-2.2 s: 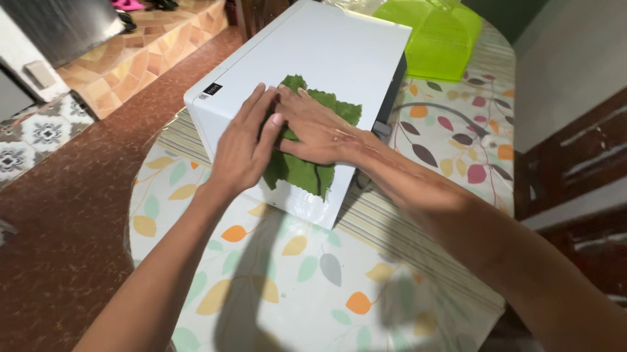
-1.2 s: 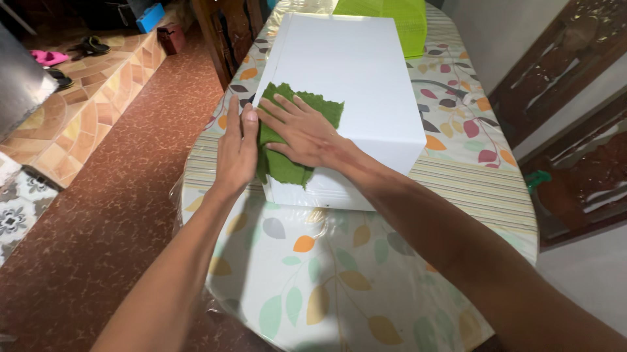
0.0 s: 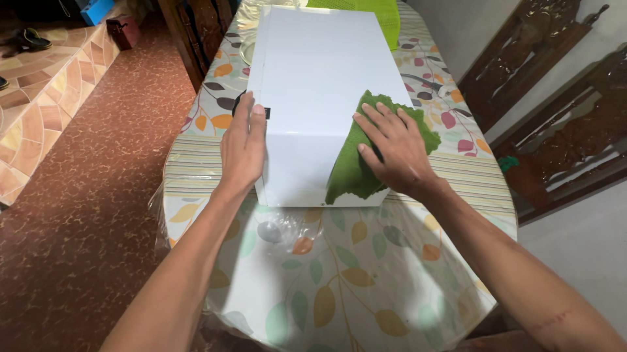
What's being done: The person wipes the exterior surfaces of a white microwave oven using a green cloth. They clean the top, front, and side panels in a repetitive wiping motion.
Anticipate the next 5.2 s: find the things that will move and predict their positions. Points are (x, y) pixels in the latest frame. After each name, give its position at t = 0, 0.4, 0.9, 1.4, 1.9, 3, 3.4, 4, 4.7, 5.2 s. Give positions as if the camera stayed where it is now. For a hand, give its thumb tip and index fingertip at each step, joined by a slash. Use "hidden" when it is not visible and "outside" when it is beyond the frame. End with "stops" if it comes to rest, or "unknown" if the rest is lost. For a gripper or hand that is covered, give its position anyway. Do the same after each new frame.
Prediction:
green cloth: (380, 147) (312, 138) (406, 153) (310, 143) (398, 152) (361, 183) (345, 178) (330, 180) (326, 189) (320, 173)
left hand: (257, 109)/(248, 98) (252, 101)/(240, 87) (252, 111)/(253, 99) (251, 115)/(245, 98) (265, 122)/(270, 104) (266, 127)/(260, 102) (263, 128)/(258, 103) (266, 129)/(258, 105) stops
right hand: (359, 148)/(357, 113) (276, 150)/(277, 105) (388, 165)/(401, 118) (277, 157)/(271, 111) (384, 149)/(405, 112) (389, 175)/(409, 188) (366, 176)/(393, 176) (337, 172)/(373, 160) (320, 188)/(356, 164) (305, 171)/(349, 146)

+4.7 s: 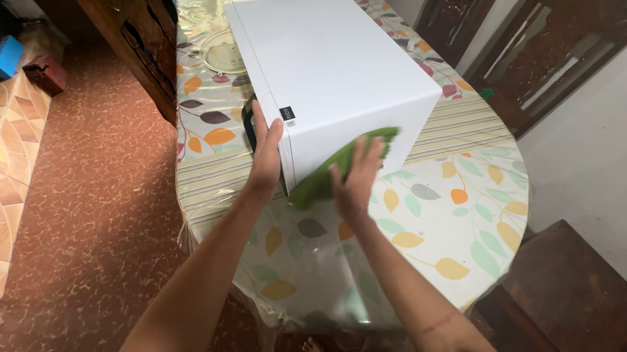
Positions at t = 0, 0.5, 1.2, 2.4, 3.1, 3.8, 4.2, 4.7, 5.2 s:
green cloth: (344, 165) (336, 151) (342, 125) (341, 89) (321, 102) (348, 74) (371, 87) (335, 105) (323, 77)
left hand: (276, 121)/(258, 102) (276, 119)/(259, 102) (271, 118)/(253, 103) (265, 53)/(253, 63) (266, 53)/(251, 64) (273, 55)/(254, 68) (272, 59)/(257, 65) (269, 58)/(259, 64) (264, 67)/(255, 68)
right hand: (337, 166)/(367, 132) (320, 153)/(358, 117) (325, 115)/(315, 96) (302, 74)/(293, 56) (286, 97)/(273, 76) (318, 63)/(305, 43) (346, 87)/(322, 66) (311, 105)/(292, 71) (297, 65)/(293, 46)

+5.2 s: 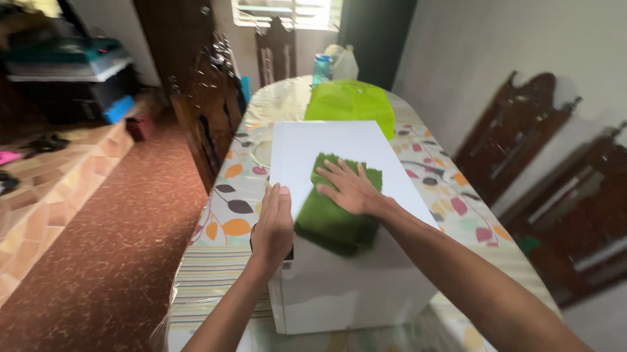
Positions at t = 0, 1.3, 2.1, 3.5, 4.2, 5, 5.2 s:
green cloth: (340, 202) (303, 202) (301, 194) (386, 263) (377, 206) (353, 161) (360, 169)
left hand: (281, 193)/(277, 186) (258, 166)/(269, 152) (253, 165)/(262, 154) (331, 200)/(317, 190) (340, 212)/(324, 187) (341, 200)/(322, 180) (339, 199)/(322, 180)
right hand: (317, 190)/(319, 169) (281, 197)/(275, 174) (280, 188)/(279, 165) (370, 258)/(355, 227) (364, 201)/(354, 178) (344, 160)/(338, 143) (351, 168)/(343, 151)

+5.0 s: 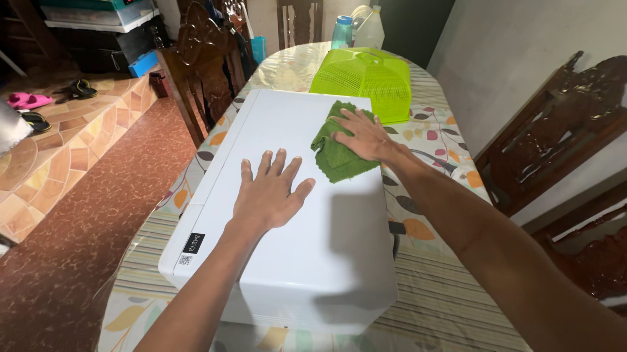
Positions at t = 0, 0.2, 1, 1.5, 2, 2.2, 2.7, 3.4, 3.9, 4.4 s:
green cloth: (347, 141) (351, 151) (353, 133) (356, 176) (338, 240) (332, 190) (303, 236) (301, 174) (323, 171) (272, 179)
left hand: (309, 184)/(297, 158) (307, 182)/(297, 158) (305, 178)/(296, 154) (305, 178)/(297, 156) (290, 185)/(288, 164) (277, 200)/(278, 175) (233, 195)/(237, 169) (248, 169)/(252, 149) (242, 172)/(249, 158) (229, 159)/(231, 132)
right hand: (335, 138)/(334, 118) (339, 148)/(335, 127) (343, 128)/(340, 110) (341, 172)/(330, 148) (321, 237)/(301, 203) (310, 183)/(307, 156) (279, 235)/(279, 201) (274, 168)/(281, 146) (302, 169)/(307, 143) (264, 188)/(251, 155)

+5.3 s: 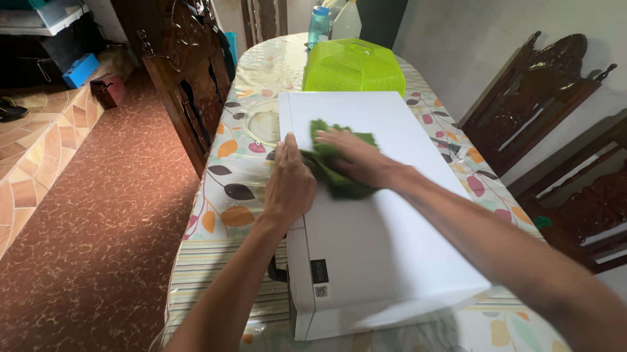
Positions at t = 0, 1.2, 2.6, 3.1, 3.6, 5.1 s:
green cloth: (342, 159) (390, 135) (340, 214) (332, 246) (318, 191) (378, 115)
left hand: (302, 168)/(284, 135) (297, 167)/(280, 137) (281, 160)/(299, 167) (269, 148)/(293, 150) (263, 116)/(286, 125) (295, 81)/(311, 96)
right hand: (334, 161)/(321, 139) (384, 132)/(386, 112) (308, 216)/(305, 178) (308, 252)/(305, 208) (295, 185)/(298, 154) (370, 96)/(381, 96)

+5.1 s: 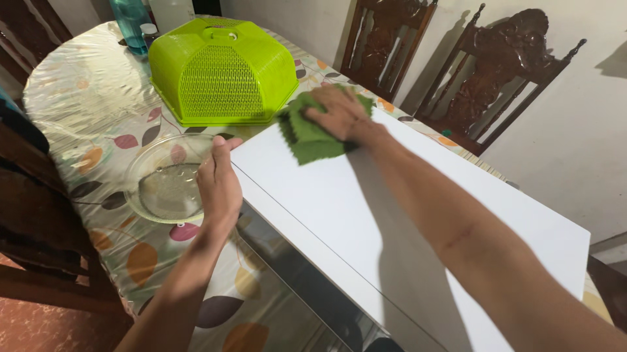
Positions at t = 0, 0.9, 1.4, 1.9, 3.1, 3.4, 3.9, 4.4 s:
green cloth: (321, 124) (353, 207) (313, 143) (394, 269) outside (521, 282) (531, 332) outside
left hand: (217, 140)/(237, 143) (235, 142)/(240, 143) (231, 149)/(239, 146) (240, 147)/(242, 150) (354, 245)/(338, 218) (410, 278)/(382, 243) (446, 294)/(420, 255) (436, 294)/(415, 258)
right hand: (307, 110)/(307, 100) (332, 220)/(310, 180) (291, 137)/(291, 110) (371, 288)/(340, 236) outside/(398, 317) (527, 299)/(470, 241) outside/(492, 292) outside/(504, 321)

